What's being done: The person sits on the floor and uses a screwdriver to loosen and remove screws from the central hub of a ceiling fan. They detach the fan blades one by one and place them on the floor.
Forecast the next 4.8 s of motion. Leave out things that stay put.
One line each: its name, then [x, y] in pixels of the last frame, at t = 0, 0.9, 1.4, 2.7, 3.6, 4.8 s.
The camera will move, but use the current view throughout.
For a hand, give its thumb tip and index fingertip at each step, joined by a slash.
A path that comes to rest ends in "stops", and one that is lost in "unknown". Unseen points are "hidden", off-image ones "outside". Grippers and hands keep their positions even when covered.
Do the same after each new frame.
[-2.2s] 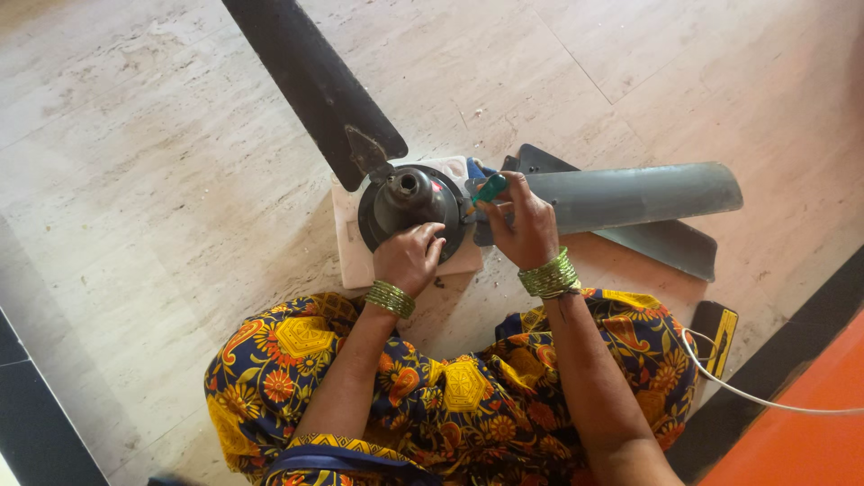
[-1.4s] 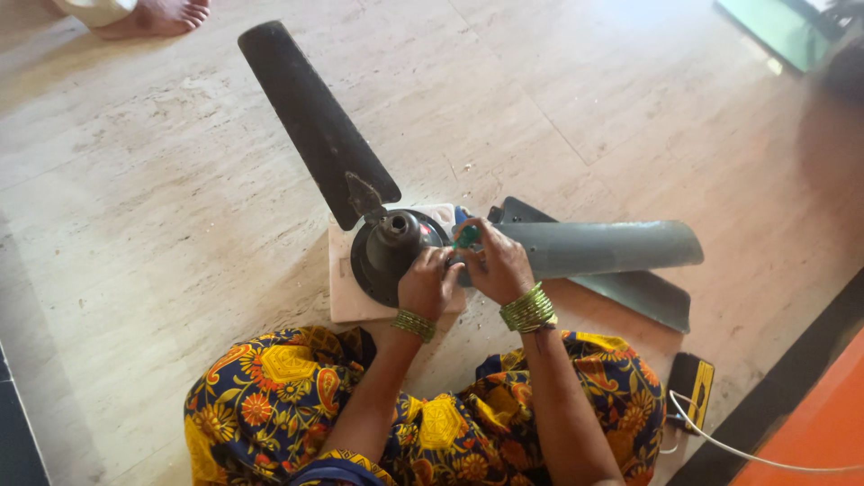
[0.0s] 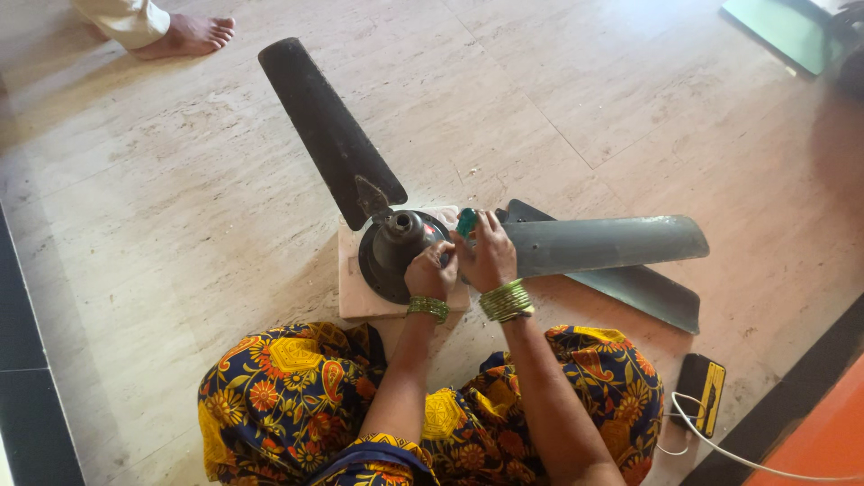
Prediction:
green-handled screwdriver: [464, 227] [466, 226] [469, 231] [510, 224] [493, 226] [475, 233]
left hand: [457, 251]/[452, 248] [460, 254]/[454, 248] [460, 258]/[454, 251] [461, 255]/[459, 253] [429, 293]/[427, 268] [418, 298]/[411, 277]
right hand: [452, 230]/[469, 218] [456, 235]/[464, 227] [451, 237]/[458, 228] [503, 214]/[508, 214] [480, 226]/[488, 220] [461, 235]/[468, 229]

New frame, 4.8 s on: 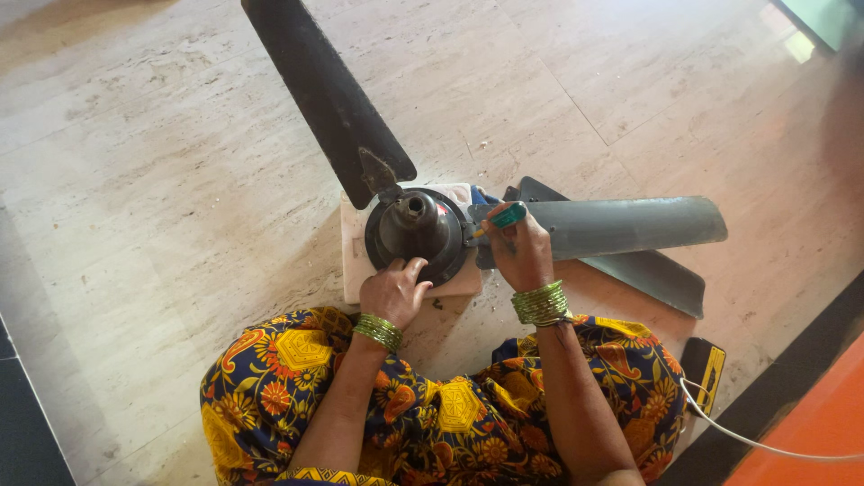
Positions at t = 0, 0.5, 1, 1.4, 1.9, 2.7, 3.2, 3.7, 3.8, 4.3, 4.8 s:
right hand: [486, 222]/[494, 215] [486, 221]/[495, 214] [483, 221]/[492, 215] [485, 221]/[494, 214] [483, 221]/[494, 214] [475, 230]/[487, 225] [486, 235]/[484, 215] [477, 237]/[484, 228] [475, 230]/[484, 226] [478, 238]/[477, 226] [477, 230]/[485, 224]

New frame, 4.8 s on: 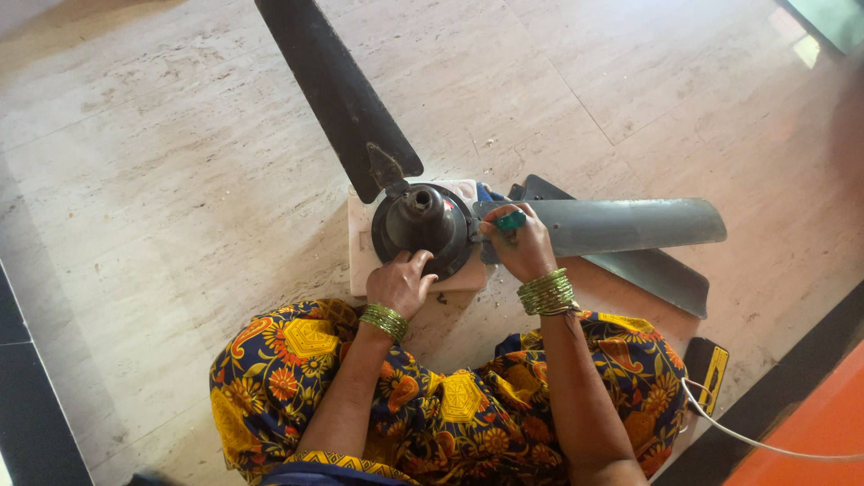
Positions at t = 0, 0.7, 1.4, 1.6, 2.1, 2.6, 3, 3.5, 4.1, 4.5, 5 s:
left hand: [435, 278]/[428, 255] [436, 277]/[429, 255] [436, 278]/[429, 257] [437, 278]/[429, 256] [437, 277]/[430, 255] [437, 278]/[430, 256] [440, 271]/[435, 253] [462, 258]/[462, 234] [472, 275]/[466, 237] [477, 282]/[470, 246] [485, 287]/[466, 243]
right hand: [482, 227]/[490, 221] [495, 231]/[496, 219] [496, 227]/[502, 217] [495, 226]/[501, 214] [499, 228]/[504, 217] [495, 230]/[500, 219] [486, 230]/[498, 221] [485, 235]/[495, 222] [492, 229]/[503, 221] [492, 224]/[506, 217] [493, 221]/[510, 215]

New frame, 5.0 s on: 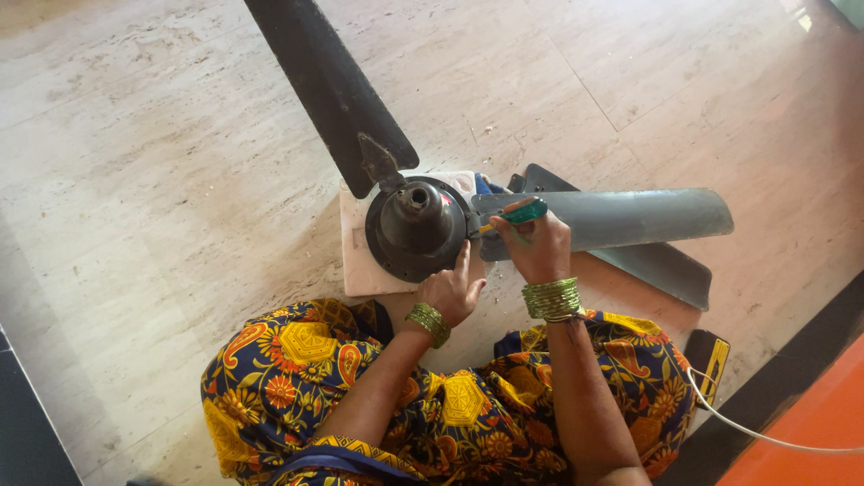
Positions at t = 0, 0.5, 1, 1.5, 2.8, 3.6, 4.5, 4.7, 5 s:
green-handled screwdriver: [514, 216] [512, 216] [516, 222] [505, 235] [518, 219] [520, 222] [497, 212] [505, 218] [497, 221]
left hand: [483, 284]/[463, 239] [467, 261]/[468, 252] [456, 245]/[457, 235] [454, 241]/[455, 231] [454, 239]/[455, 230] [453, 239]/[454, 230] [454, 241]/[457, 232] [455, 240]/[456, 231] [495, 252]/[483, 204]
right hand: [492, 218]/[509, 211] [487, 215]/[507, 213] [492, 230]/[496, 221] [485, 239]/[488, 229] [490, 221]/[499, 218] [496, 228]/[498, 219] [477, 223]/[488, 214] [489, 227]/[486, 218] [484, 243]/[485, 223]

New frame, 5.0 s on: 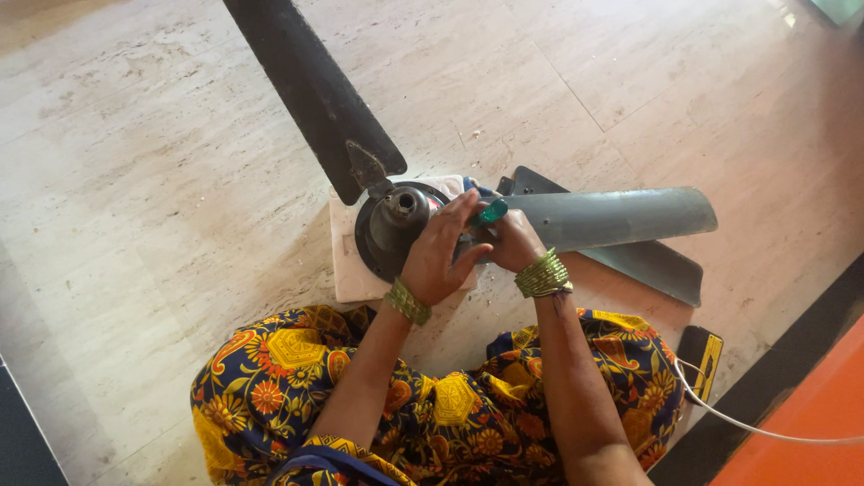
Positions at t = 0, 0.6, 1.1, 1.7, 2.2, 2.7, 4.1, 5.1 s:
green-handled screwdriver: [487, 216] [477, 206] [472, 203] [489, 208] [485, 206] [479, 207] [472, 214] [477, 208]
left hand: [483, 245]/[470, 198] [480, 213]/[473, 189] [484, 215]/[468, 191] [485, 219]/[491, 194] [486, 218]/[478, 203] [485, 222]/[474, 198] [492, 224]/[474, 202] [484, 221]/[472, 198]
right hand: [476, 238]/[476, 218] [472, 222]/[477, 213] [472, 233]/[471, 225] [478, 223]/[481, 213] [476, 222]/[479, 202] [481, 227]/[479, 192] stops

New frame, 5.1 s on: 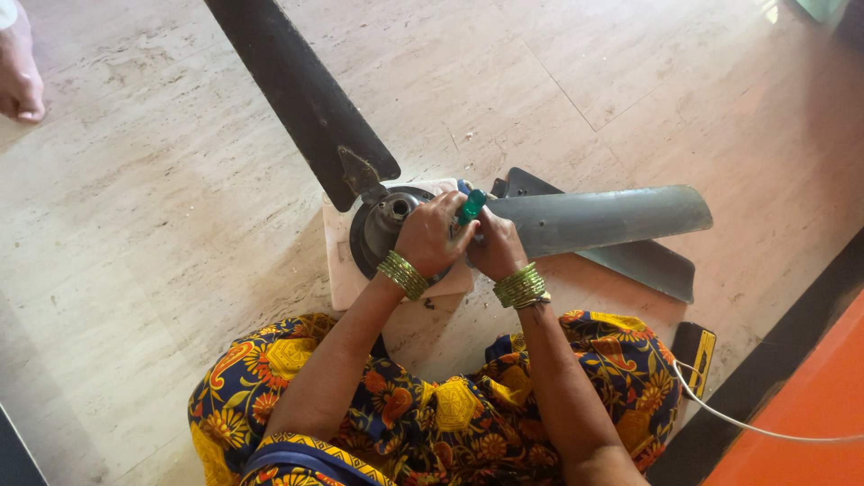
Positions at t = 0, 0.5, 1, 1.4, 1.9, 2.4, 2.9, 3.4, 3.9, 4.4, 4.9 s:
green-handled screwdriver: [468, 211] [461, 214] [466, 212] [462, 212] [448, 191] [442, 187] [437, 185] [433, 183] [437, 187] [435, 184] [451, 195]
left hand: [476, 223]/[464, 201] [473, 222]/[465, 201] [473, 224]/[463, 201] [472, 222]/[462, 191] [461, 190]/[459, 186] [453, 188]/[455, 185] [446, 184]/[450, 181] [441, 181]/[445, 180] [446, 186]/[449, 185] [446, 183]/[447, 181] [468, 207]/[467, 201]
right hand: [467, 225]/[465, 193] [466, 235]/[466, 192] [468, 231]/[463, 194] [467, 235]/[464, 187] [457, 244]/[464, 231] [462, 238]/[465, 229] [457, 241]/[468, 230] [487, 260]/[482, 258] [496, 286]/[493, 281] [492, 287]/[495, 280] [468, 234]/[467, 196]

